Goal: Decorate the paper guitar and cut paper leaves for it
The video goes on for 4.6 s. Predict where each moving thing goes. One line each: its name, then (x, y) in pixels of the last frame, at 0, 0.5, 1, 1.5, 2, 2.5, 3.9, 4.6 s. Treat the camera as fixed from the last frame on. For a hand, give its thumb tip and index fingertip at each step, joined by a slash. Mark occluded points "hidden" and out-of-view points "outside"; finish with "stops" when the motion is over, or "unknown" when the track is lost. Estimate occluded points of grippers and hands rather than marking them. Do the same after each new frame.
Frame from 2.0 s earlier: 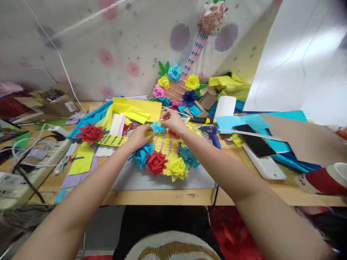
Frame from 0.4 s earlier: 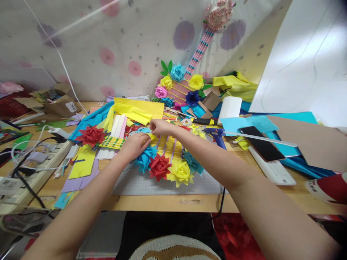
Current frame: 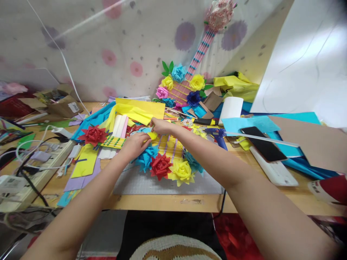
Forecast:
blue hot glue gun: (218, 134) (218, 134) (218, 134) (218, 134) (218, 134) (218, 134) (219, 134) (199, 133)
left hand: (151, 141)/(151, 141) (140, 133)/(143, 129) (164, 139)/(165, 134) (161, 140)/(165, 134) (166, 139)/(166, 134) (168, 140)/(166, 133) (169, 140)/(164, 131) (169, 141)/(162, 129)
right hand: (154, 132)/(150, 127) (162, 126)/(158, 120) (175, 143)/(174, 139) (178, 141)/(174, 136) (175, 143)/(174, 137) (175, 138)/(176, 137) (210, 139)/(217, 139) (193, 142)/(193, 138)

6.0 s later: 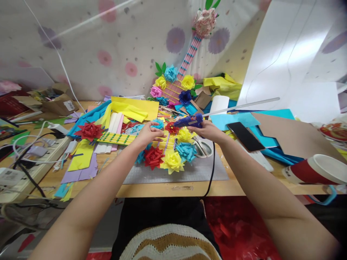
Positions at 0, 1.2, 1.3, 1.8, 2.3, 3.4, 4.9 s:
blue hot glue gun: (192, 121) (207, 130) stops
left hand: (165, 132)/(159, 125) (144, 128)/(137, 120) (144, 129)/(137, 120) (148, 132)/(142, 123) (149, 132)/(143, 123) (151, 133)/(148, 117) (140, 129)/(141, 127)
right hand: (187, 128)/(191, 131) (208, 146)/(215, 141) (204, 146)/(210, 143) (154, 133)/(151, 129) (149, 131)/(147, 127) (154, 130)/(153, 131) (152, 132)/(154, 134)

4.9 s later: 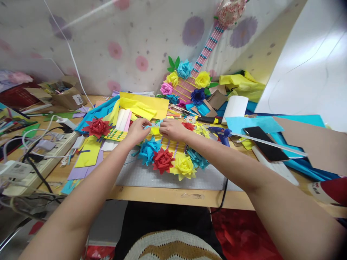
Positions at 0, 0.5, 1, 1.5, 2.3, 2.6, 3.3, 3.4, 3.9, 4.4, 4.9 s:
left hand: (149, 128)/(150, 126) (150, 128)/(150, 126) (148, 128)/(149, 127) (151, 130)/(152, 123) (145, 128)/(146, 124) (146, 128)/(147, 124) (139, 129)/(139, 123) (138, 131)/(139, 126) (146, 134)/(145, 130) (163, 135)/(163, 131) (174, 130)/(168, 130)
right hand: (161, 132)/(163, 134) (164, 134)/(160, 131) (161, 133)/(161, 133) (162, 132)/(161, 130) (160, 136)/(161, 129) (163, 135)/(160, 128) (176, 140)/(174, 135) (176, 141)/(174, 135) (177, 138)/(177, 133) (181, 133)/(180, 131) (176, 134)/(171, 131)

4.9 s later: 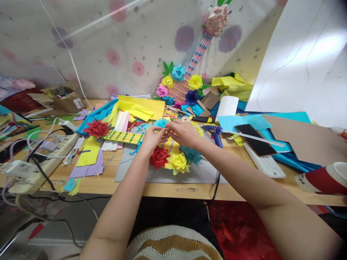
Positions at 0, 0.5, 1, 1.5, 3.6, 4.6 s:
blue hot glue gun: (215, 131) (215, 131) (214, 131) (211, 117) (207, 117) (213, 130)
left hand: (168, 129)/(163, 129) (165, 132)/(161, 130) (166, 128)/(164, 128) (164, 132)/(161, 129) (152, 125)/(146, 124) (143, 131)/(138, 130)
right hand: (170, 133)/(166, 130) (193, 135)/(193, 135) (211, 137)/(219, 138) (207, 123)/(206, 127) (201, 122)/(200, 127) (212, 139)/(220, 138)

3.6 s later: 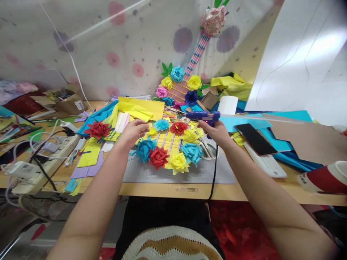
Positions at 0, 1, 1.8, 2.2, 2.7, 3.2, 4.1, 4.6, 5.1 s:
blue hot glue gun: (206, 117) (213, 130) stops
left hand: (152, 125)/(145, 124) (143, 131)/(138, 130) (146, 131)/(143, 132) (143, 131)/(141, 131) (148, 133)/(142, 126) (145, 135)/(145, 127) (148, 132)/(150, 129) stops
right hand: (200, 121)/(200, 127) (212, 138)/(220, 137) (150, 134)/(148, 130) (147, 133)/(147, 133) (149, 132)/(149, 130) (156, 133)/(157, 133) (155, 135)/(156, 136) (153, 135)/(154, 134) (153, 135)/(154, 133)

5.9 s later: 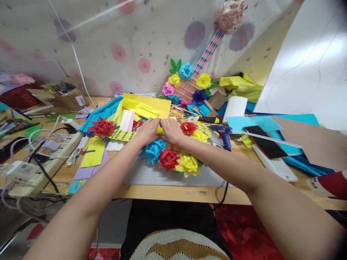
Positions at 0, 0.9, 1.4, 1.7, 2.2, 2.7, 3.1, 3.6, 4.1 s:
left hand: (157, 134)/(160, 126) (155, 136)/(155, 123) (155, 133)/(154, 123) (155, 133)/(154, 123) (155, 132)/(153, 123) (156, 136)/(155, 124) (157, 133)/(159, 122) (153, 132)/(155, 122) (161, 135)/(164, 123)
right hand: (161, 134)/(160, 126) (169, 135)/(167, 128) (170, 136)/(164, 131) (168, 138)/(163, 133) (170, 138)/(165, 133) (168, 139)/(164, 133) (168, 138)/(164, 132) (170, 135)/(165, 130) (189, 129)/(187, 125)

